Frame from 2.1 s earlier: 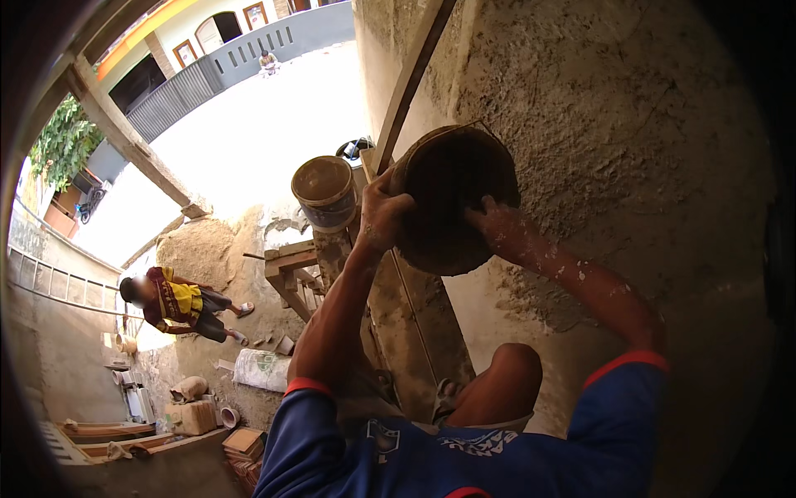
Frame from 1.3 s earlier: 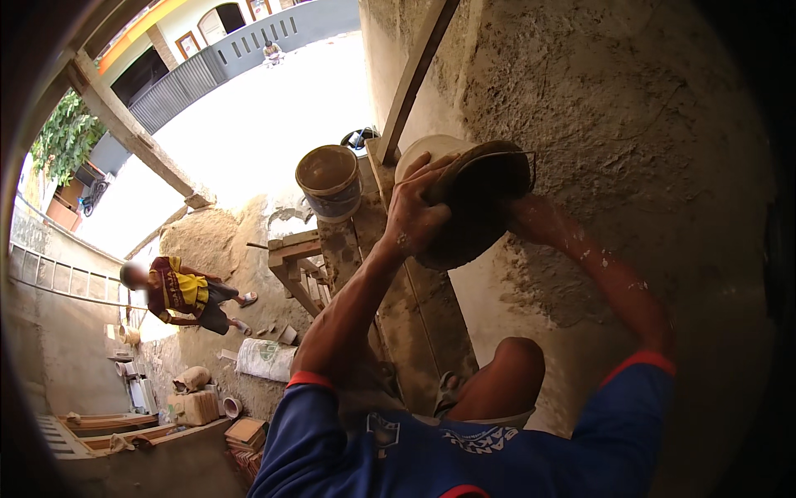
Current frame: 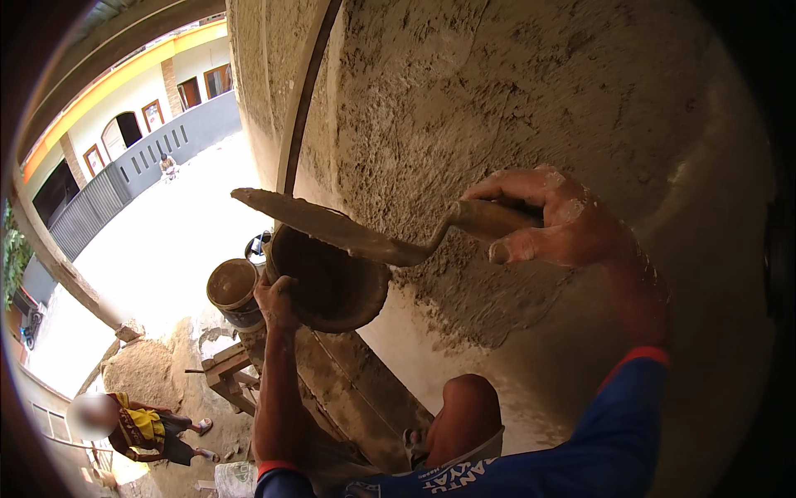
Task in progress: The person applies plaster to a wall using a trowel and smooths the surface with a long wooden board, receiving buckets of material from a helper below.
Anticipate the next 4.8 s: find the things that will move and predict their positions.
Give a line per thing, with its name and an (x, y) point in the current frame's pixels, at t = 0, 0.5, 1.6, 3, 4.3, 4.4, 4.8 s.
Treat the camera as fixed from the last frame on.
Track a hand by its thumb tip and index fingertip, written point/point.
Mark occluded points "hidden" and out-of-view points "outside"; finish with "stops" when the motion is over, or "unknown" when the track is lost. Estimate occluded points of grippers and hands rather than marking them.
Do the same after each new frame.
black mortar-stained bucket: (328, 276) (342, 267) (344, 273) (346, 267) (346, 285) (336, 279) (317, 269)
wooden-handled metal trowel: (392, 243) (550, 180) (383, 317) (380, 258) (397, 310) (386, 308) (383, 271)
left hand: (291, 278)/(289, 261) (308, 277)/(306, 256) (319, 278)/(316, 254) (306, 286)/(306, 253) (325, 282)/(320, 251) (312, 277)/(309, 250) (287, 279)/(281, 257)
right hand: (495, 259)/(468, 207) (541, 178)/(538, 151) (408, 329)/(397, 312) (394, 266)/(384, 248) (396, 308)/(388, 301) (389, 310)/(380, 305) (437, 283)/(427, 263)

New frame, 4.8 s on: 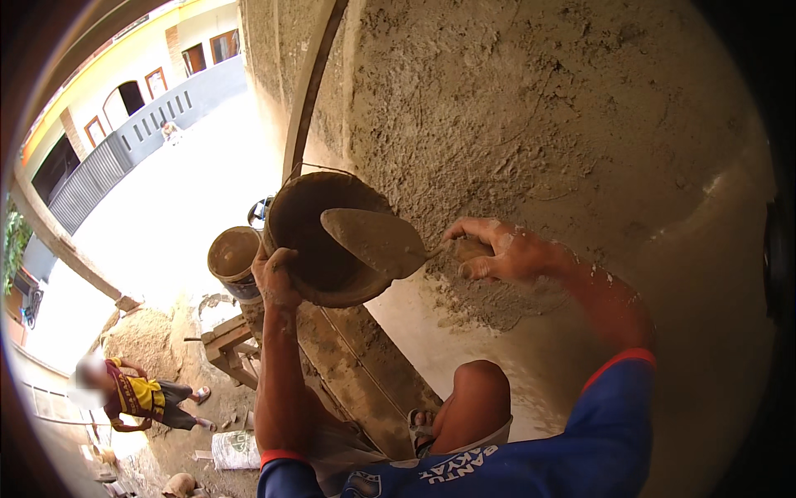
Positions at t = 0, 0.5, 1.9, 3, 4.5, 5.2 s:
black mortar-stained bucket: (326, 240) (340, 244) (224, 374) (259, 449) (204, 446) (203, 419)
wooden-handled metal trowel: (405, 249) (425, 213) (414, 322) (445, 338) (489, 338) (242, 236)
left hand: (292, 251)/(286, 226) (300, 248)/(299, 231) (219, 418)/(211, 416) (273, 470)/(274, 470) (200, 458)/(202, 458) (288, 355)/(265, 362)
right hand: (468, 268)/(455, 243) (484, 218)/(467, 200) (442, 324)/(428, 312) (470, 343)/(463, 329) (498, 341)/(489, 326) (264, 218)/(251, 212)

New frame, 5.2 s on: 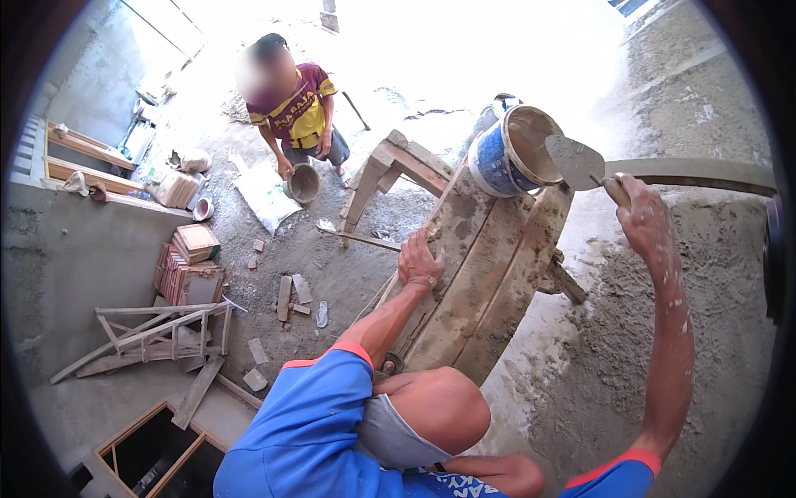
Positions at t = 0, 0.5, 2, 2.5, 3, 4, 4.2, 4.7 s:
wooden-handled metal trowel: (592, 174) (551, 148) (563, 153) stops
long wooden screed board: (703, 174) (703, 174) (752, 218) (728, 386) outside outside outside (477, 484)
left hand: (442, 254)/(420, 229) (449, 257)/(429, 231) (437, 254)/(419, 230) (441, 251)/(420, 230) (373, 214)/(364, 201) (580, 474)/(561, 455) (604, 429)/(586, 435) (591, 360)/(578, 362)
right hand: (629, 207)/(624, 181) (574, 150)/(567, 131) (741, 216)/(744, 217) unknown

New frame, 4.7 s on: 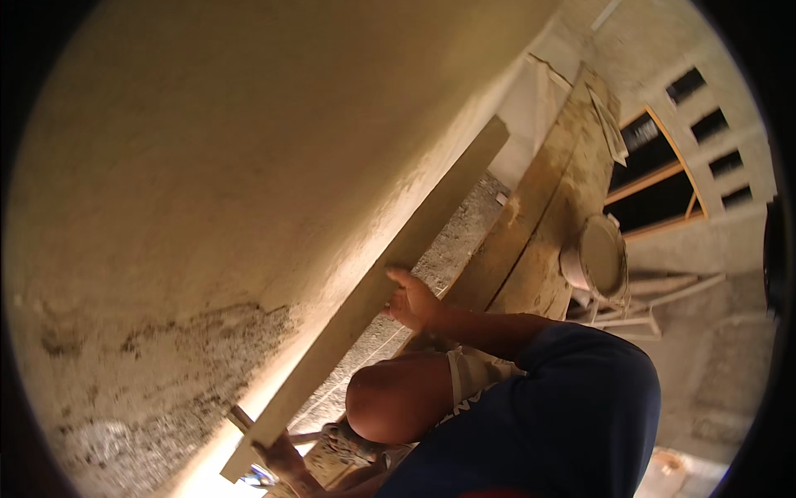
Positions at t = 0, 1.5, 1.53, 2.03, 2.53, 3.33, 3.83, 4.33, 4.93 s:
long wooden screed board: (376, 289) (394, 305) (402, 302) (351, 341) (373, 286) (322, 301) (304, 318) (299, 322) (279, 320)
left hand: (253, 443)/(257, 424) (276, 429)/(282, 412) (281, 428)/(287, 411) (268, 424)/(283, 412) (318, 352)/(326, 343) (282, 361)/(287, 353) (261, 378)/(264, 370) (249, 388)/(254, 379) (229, 392)/(233, 382)
right hand: (390, 269)/(374, 269) (443, 264)/(431, 260) (447, 265)/(435, 261) (457, 238)/(441, 240) (436, 213)/(429, 213) (375, 230)/(373, 231) (370, 231)/(367, 233) (373, 220)/(369, 221) (399, 173)/(390, 176)

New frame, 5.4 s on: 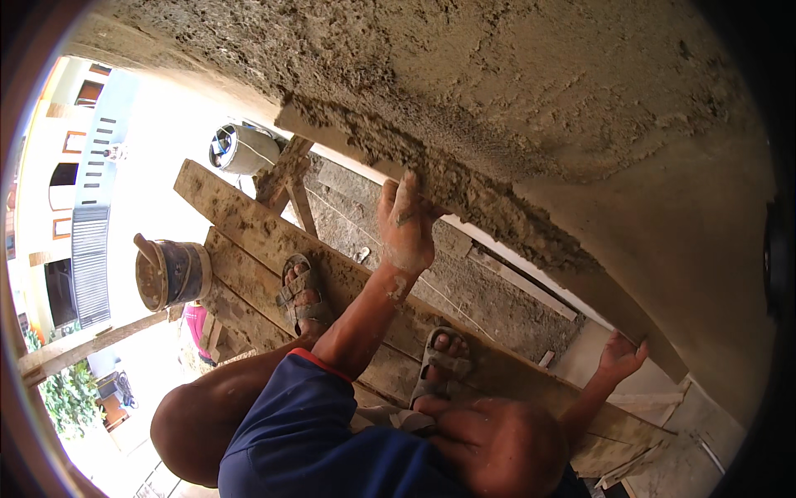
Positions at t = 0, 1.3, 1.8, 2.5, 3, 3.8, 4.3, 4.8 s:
long wooden screed board: (500, 219) (477, 234) (453, 207) (413, 161) (401, 149) (486, 141) (498, 232) (482, 281)
left hand: (407, 177)/(417, 169) (389, 185)/(399, 184) (352, 153)/(355, 163) (306, 114)/(317, 119) (280, 98)/(295, 102) (296, 70)/(320, 66) (357, 175)/(369, 170) (386, 230)/(395, 227)
right hand: (645, 341)/(646, 320) (585, 311)/(582, 299) (568, 275)/(560, 271) (513, 219)/(507, 214) (526, 219)/(516, 211) (647, 288)/(641, 268) (630, 348)/(630, 326) (582, 353)/(583, 340)

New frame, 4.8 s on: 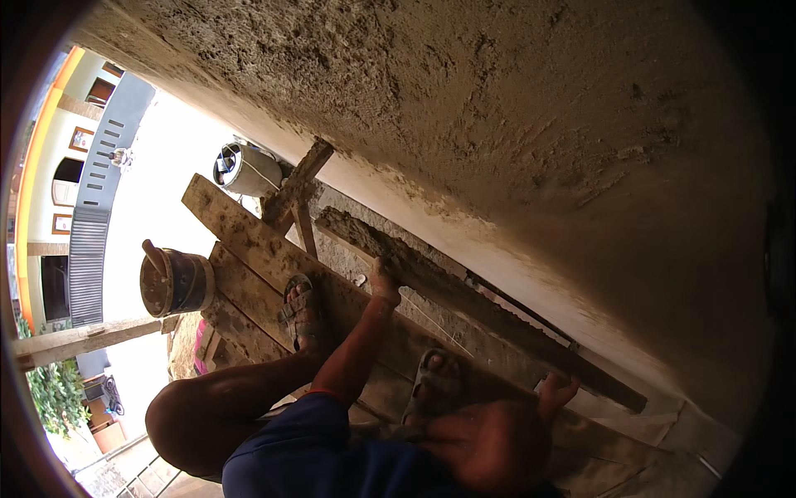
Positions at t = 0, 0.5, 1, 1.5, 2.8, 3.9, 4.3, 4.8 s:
long wooden screed board: (473, 305) (456, 294) (450, 278) (458, 250) (375, 169) (399, 169) (393, 161) (399, 168)
left hand: (382, 255)/(390, 254) (384, 232)/(385, 238) (448, 274)/(430, 270) (364, 187)/(381, 195) (347, 152)/(348, 156) (335, 135)/(340, 136) (273, 105)/(292, 106) (324, 134)/(335, 133)
right hand: (571, 373)/(571, 361) (544, 339)/(542, 335) (558, 361)/(562, 352) (610, 364)/(614, 331) (508, 245)/(507, 240) (580, 291)/(576, 280) (554, 261)/(561, 251) (598, 301)/(594, 290)

